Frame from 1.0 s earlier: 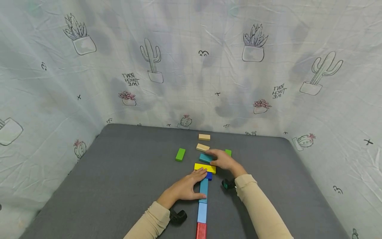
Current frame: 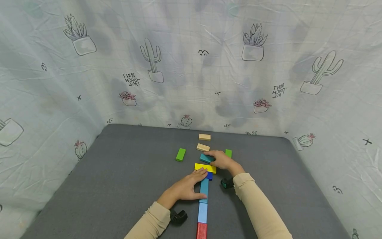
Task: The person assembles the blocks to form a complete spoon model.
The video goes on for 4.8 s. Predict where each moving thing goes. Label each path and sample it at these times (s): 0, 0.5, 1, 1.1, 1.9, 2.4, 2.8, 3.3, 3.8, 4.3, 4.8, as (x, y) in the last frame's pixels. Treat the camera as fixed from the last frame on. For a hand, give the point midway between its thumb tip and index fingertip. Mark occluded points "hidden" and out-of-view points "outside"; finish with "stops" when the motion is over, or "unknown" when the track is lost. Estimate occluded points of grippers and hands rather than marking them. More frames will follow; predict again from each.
teal rectangular block: (207, 158) (207, 158) (213, 157) (214, 157) stops
right hand: (205, 159) (206, 159) (212, 158) (213, 158) (214, 160) (215, 160) (216, 160) (216, 162) (215, 162) (212, 164) (212, 165)

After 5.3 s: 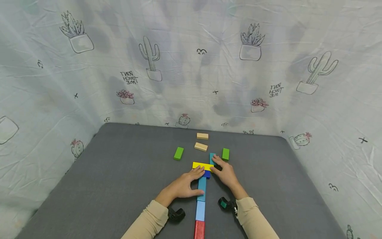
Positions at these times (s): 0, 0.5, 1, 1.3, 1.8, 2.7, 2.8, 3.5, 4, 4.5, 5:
green rectangular block: (178, 153) (178, 153) (178, 153) (178, 153) (179, 153) (179, 154) (179, 154) (179, 154) (184, 155) (190, 155) (192, 155)
left hand: (203, 183) (201, 178) (184, 160) (178, 154) (179, 150) (177, 154) (177, 154) (177, 154) (182, 155) (187, 155) (190, 155)

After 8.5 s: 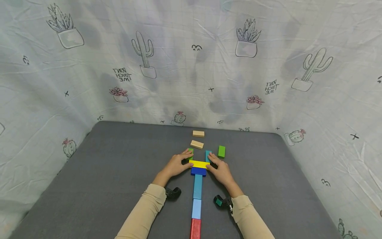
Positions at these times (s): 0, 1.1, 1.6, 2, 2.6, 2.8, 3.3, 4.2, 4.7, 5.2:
right hand: (206, 161) (207, 160) (214, 157) (219, 155) stops

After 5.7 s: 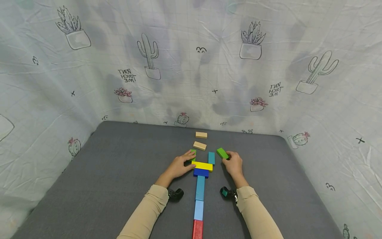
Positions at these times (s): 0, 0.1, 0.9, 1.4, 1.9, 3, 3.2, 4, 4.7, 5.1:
green rectangular block: (223, 153) (223, 153) (217, 153) (209, 156) (204, 158) stops
right hand: (224, 156) (224, 157) (218, 155) (210, 158) (205, 159) (202, 159) (202, 159) (202, 159) (205, 153) (205, 150)

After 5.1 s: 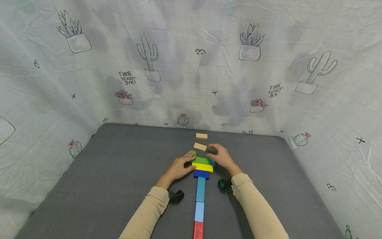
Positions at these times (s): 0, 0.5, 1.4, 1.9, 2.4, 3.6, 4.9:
plain wooden block: (200, 147) (200, 147) (200, 147) (201, 148) (202, 148) (204, 151) (202, 154)

